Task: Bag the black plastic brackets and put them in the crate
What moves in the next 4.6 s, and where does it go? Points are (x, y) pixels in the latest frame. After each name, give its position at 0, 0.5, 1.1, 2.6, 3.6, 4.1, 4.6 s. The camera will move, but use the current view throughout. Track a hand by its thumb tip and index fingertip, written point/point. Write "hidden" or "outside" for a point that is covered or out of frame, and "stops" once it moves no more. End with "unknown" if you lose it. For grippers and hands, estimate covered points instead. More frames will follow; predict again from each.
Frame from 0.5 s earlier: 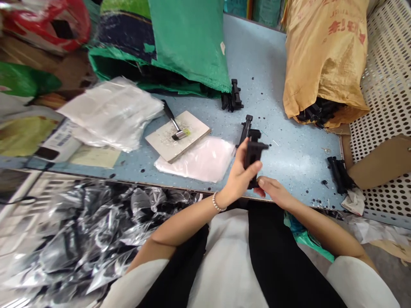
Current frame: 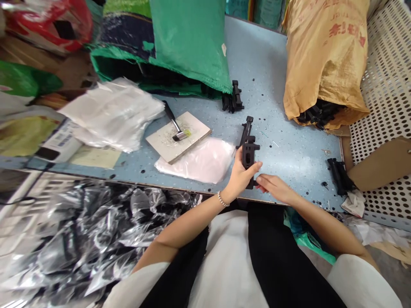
black plastic bracket: (249, 160) (271, 180) stops
black plastic bracket: (247, 129) (251, 135) (257, 162) (268, 180) stops
black plastic bracket: hidden hidden hidden (246, 157) (256, 181) stops
black plastic bracket: hidden hidden hidden (225, 101) (225, 101) (216, 92) (241, 149)
left hand: (259, 162)/(249, 151) (254, 162)/(252, 157) (261, 154)/(259, 150) (249, 151)/(242, 132) (241, 166)/(242, 154) (234, 97)/(221, 84) (245, 152)/(246, 139)
right hand: (260, 175)/(260, 187) (244, 134)/(246, 140) (271, 141)/(268, 157) (251, 130)/(253, 137) (236, 112)/(233, 115) (248, 124)/(247, 127) (252, 134)/(252, 136)

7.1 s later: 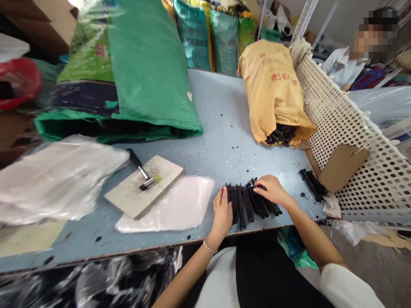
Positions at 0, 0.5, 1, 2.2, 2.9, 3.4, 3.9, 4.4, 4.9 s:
black plastic bracket: (270, 200) (273, 197) (273, 197) (267, 190) (275, 186) stops
black plastic bracket: hidden (286, 137) (239, 192) (224, 206) (227, 187) (202, 175) (202, 210) outside hidden
clear plastic bag: hidden hidden hidden hidden (190, 196) (178, 204) (186, 203) (107, 300) hidden
left hand: (229, 202)/(226, 188) (222, 197)/(219, 186) (240, 180)/(241, 171) (226, 193)/(226, 188) (198, 202)/(195, 206) (174, 208)/(182, 204) (185, 225)/(196, 201) outside/(134, 307) unknown
right hand: (254, 185)/(256, 185) (284, 143)/(284, 147) (254, 180)/(251, 172) (260, 195)/(262, 180) (231, 205)/(230, 200) (202, 186)/(202, 186) (211, 208)/(204, 228) (202, 251)/(196, 245) (218, 226)/(214, 223)

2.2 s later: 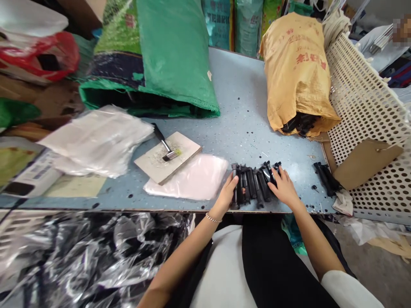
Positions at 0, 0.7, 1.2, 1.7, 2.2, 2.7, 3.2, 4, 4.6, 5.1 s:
black plastic bracket: (277, 177) (287, 175) stops
black plastic bracket: (244, 185) (244, 185) (244, 185) (244, 185) (244, 185) (244, 185) (245, 180) (212, 191) (215, 190) (192, 188)
black plastic bracket: (235, 186) (241, 168) (218, 154) (216, 185) (139, 255) hidden hidden hidden hidden hidden
clear plastic bag: hidden (206, 173) (195, 177) (203, 177) (138, 243) hidden hidden hidden hidden hidden
clear plastic bag: hidden hidden hidden hidden hidden hidden hidden (198, 173) (191, 178) (202, 179)
left hand: (238, 174)/(238, 170) (212, 179)/(209, 182) (192, 180)/(198, 178) (200, 196)/(212, 177) (146, 266)/(158, 253) unknown
right hand: (270, 181)/(273, 168) (243, 185)/(242, 181) (217, 163)/(217, 164) (225, 185)/(217, 201) (215, 219)/(209, 214) (230, 201)/(226, 199) (246, 189)/(250, 174) (226, 189)/(220, 194) (224, 187)/(217, 194) (210, 206)/(209, 197)

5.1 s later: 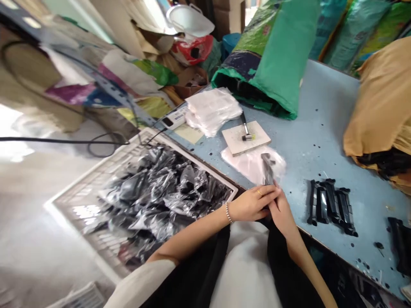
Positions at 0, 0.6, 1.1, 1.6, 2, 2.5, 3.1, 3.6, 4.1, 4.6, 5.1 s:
black plastic bracket: (333, 202) (333, 202) (333, 202) (333, 202) (333, 202) (333, 202) (333, 202) (333, 202) (333, 202) (329, 192) (308, 186)
black plastic bracket: (317, 203) (317, 203) (313, 198) (304, 194) (277, 187) (262, 172) (192, 177) hidden hidden hidden hidden
black plastic bracket: (268, 173) (187, 183) hidden hidden hidden hidden hidden hidden hidden hidden hidden
clear plastic bag: (270, 169) (187, 181) hidden hidden hidden hidden hidden hidden hidden hidden hidden
clear plastic bag: hidden hidden hidden (260, 167) (261, 165) (265, 172) (192, 177) hidden hidden hidden hidden
left hand: (269, 206)/(283, 192) (199, 190)/(196, 188) (216, 170)/(216, 172) (263, 169)/(261, 173) (254, 164)/(262, 164) (264, 205)/(280, 192) (202, 176)/(200, 172) (205, 177)/(201, 172) (209, 193)/(205, 182) (267, 172)/(265, 170) (269, 175)/(269, 173)
right hand: (266, 195)/(265, 188) (271, 197)/(268, 194) (309, 210)/(318, 201) (306, 208)/(299, 204) (284, 194)/(273, 195) (261, 199)/(264, 188) (272, 201)/(270, 199) (279, 205)/(278, 203) (298, 203)/(294, 199) (312, 192)/(316, 184) (300, 194)/(305, 191)

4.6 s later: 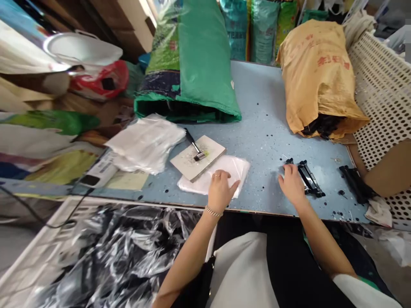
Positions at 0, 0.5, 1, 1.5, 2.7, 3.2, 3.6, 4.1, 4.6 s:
black plastic bracket: (310, 178) (310, 178) (310, 178) (310, 178) (310, 178) (307, 178) (287, 183) (271, 185) (238, 181)
black plastic bracket: (292, 169) (274, 172) (267, 176) (240, 186) hidden hidden hidden hidden hidden
clear plastic bag: hidden hidden hidden hidden hidden (218, 177) (221, 177) (222, 178) (233, 179)
left hand: (233, 179)/(230, 178) (237, 180)/(236, 178) (229, 176)/(229, 179) (221, 183)/(228, 169) unknown
right hand: (280, 176)/(281, 168) (270, 184)/(274, 178) (268, 186)/(262, 188) (249, 187)/(243, 195) (249, 204)/(249, 200) (301, 173)/(310, 168) (292, 190)/(285, 182) (274, 196)/(268, 189) (247, 185)/(240, 192)

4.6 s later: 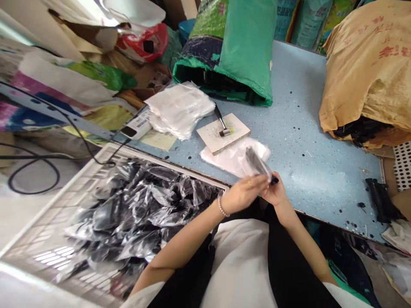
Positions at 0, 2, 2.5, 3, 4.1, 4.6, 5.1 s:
yellow woven sack: (369, 75) (369, 75) (389, 75) (374, 69) (363, 85) stops
black plastic bracket: hidden hidden hidden hidden (311, 175) (317, 178) (300, 173)
right hand: (268, 172)/(258, 177) (319, 176)/(313, 176) (403, 130)/(402, 126) (365, 111)/(362, 120) (316, 183)/(310, 180) (329, 175)/(318, 184) (294, 199)/(296, 193)

